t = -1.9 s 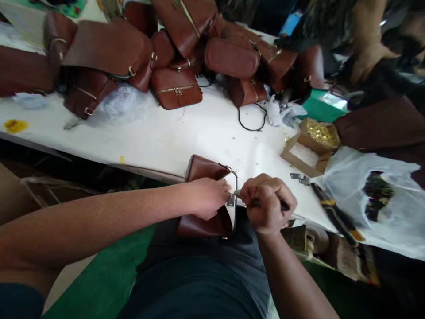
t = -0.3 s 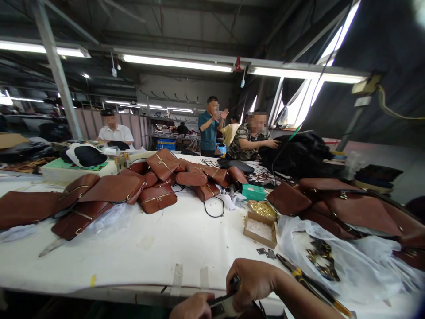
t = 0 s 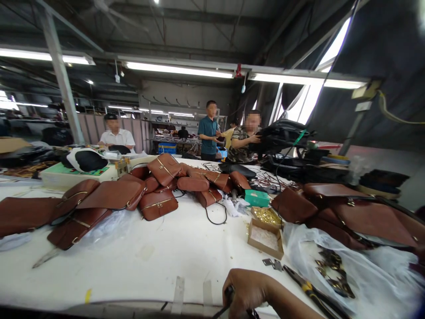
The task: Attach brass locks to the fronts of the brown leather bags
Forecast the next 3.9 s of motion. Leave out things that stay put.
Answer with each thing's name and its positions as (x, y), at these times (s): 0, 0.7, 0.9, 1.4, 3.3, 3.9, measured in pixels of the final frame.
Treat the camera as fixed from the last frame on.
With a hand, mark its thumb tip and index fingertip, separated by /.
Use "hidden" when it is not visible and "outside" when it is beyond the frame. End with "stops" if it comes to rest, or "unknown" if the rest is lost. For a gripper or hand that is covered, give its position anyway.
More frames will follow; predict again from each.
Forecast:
tape-wrapped hand tool: (229, 293) (230, 290) (238, 303) (232, 294) hidden (236, 301)
right hand: outside/(226, 313) (220, 258)/(222, 274) (228, 271)/(227, 284) (226, 263)/(224, 279) unknown

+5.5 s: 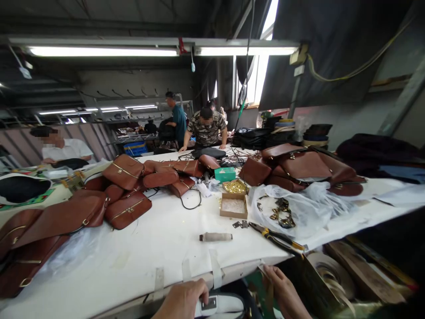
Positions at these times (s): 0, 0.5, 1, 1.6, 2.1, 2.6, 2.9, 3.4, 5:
brown leather bag: (222, 308) (223, 308) outside outside outside outside outside outside (312, 180)
white tape strip: (264, 273) (267, 273) (268, 275) (265, 298) (269, 314) outside (284, 314) outside (275, 292)
left hand: outside/(204, 304) outside/(208, 299) (210, 315)/(205, 291) (208, 316)/(202, 283) (202, 292)/(204, 274) (202, 299)/(206, 291) (212, 298)/(207, 297) (211, 301)/(210, 302) unknown
right hand: (264, 267)/(268, 277) (264, 269)/(268, 280) (263, 269)/(269, 280) (210, 292)/(208, 296) (207, 291)/(207, 292) (214, 293)/(219, 296) (215, 295)/(219, 302) (242, 288)/(245, 301) (360, 175)/(345, 178)

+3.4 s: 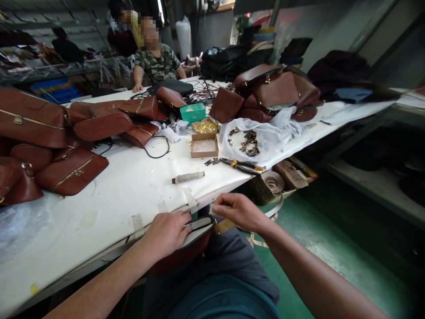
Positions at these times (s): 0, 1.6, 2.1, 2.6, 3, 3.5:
brown leather bag: (185, 246) (297, 86) (219, 33) hidden hidden hidden
white tape strip: (269, 213) (242, 205) hidden hidden hidden hidden
brown leather bag: outside outside outside outside outside (3, 173)
right hand: (215, 210)/(217, 217) (358, 64)/(335, 76) (149, 152)/(154, 149) (83, 142)/(88, 133) (42, 192)/(58, 179) outside

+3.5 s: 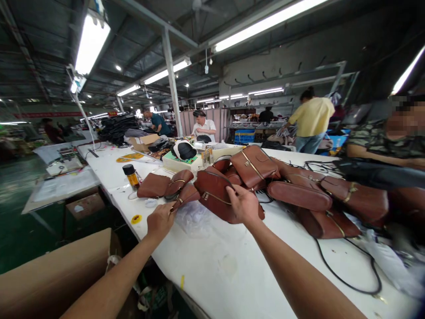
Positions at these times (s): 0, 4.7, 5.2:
brown leather bag: (187, 195) hidden (244, 266)
brown leather bag: (222, 196) (287, 283) (287, 283)
right hand: (228, 191)/(226, 192) outside outside

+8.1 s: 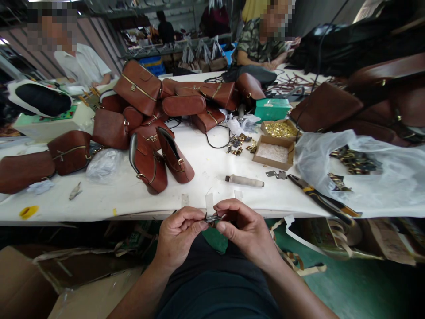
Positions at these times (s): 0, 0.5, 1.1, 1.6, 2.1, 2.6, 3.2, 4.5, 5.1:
brown leather bag: (147, 164) (147, 164) (147, 164) (147, 164) (133, 170) (149, 211) (151, 211) (158, 207) (157, 211)
brass lock: (212, 219) (210, 225) (204, 216) (196, 204) (175, 204) (155, 203) (148, 200) (153, 208) (153, 205)
left hand: (206, 222)/(203, 220) (205, 220)/(207, 222) (196, 212)/(198, 219) (158, 183)/(152, 169) (120, 168)/(116, 148) (121, 208)/(127, 191) (131, 208)/(136, 197) (136, 211)/(154, 199) (143, 210)/(153, 202)
right hand: (219, 224)/(218, 210) (215, 222)/(213, 215) (207, 221)/(213, 209) (195, 208)/(201, 211) unknown

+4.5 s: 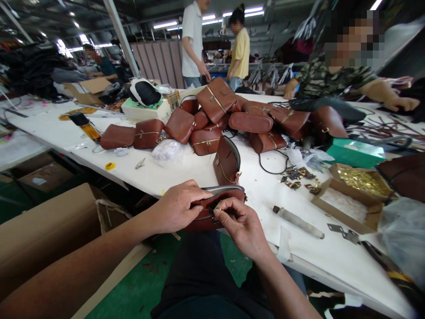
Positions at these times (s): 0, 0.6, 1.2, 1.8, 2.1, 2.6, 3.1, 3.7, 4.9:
brown leather bag: (211, 209) (209, 213) (210, 220) (203, 235) (204, 237) (213, 234) (221, 243) (213, 262) (217, 236)
brass lock: (216, 210) (217, 207) (216, 210) (219, 217) (221, 218) (224, 216) (223, 236) (228, 240) (233, 219)
left hand: (200, 206)/(216, 202) (206, 208)/(214, 204) (205, 210)/(210, 212) (205, 221)/(204, 221) (208, 224)/(205, 223) (209, 222)/(211, 223) (213, 222)/(216, 235) (224, 232)/(222, 226) (229, 217)/(230, 213)
right hand: (216, 210)/(219, 215) (216, 207)/(219, 213) (217, 211)/(219, 218) (220, 218)/(223, 223) (221, 222)/(226, 228) (225, 220)/(229, 227) (228, 231)/(231, 226) (234, 242)/(226, 242) (246, 229)/(244, 229)

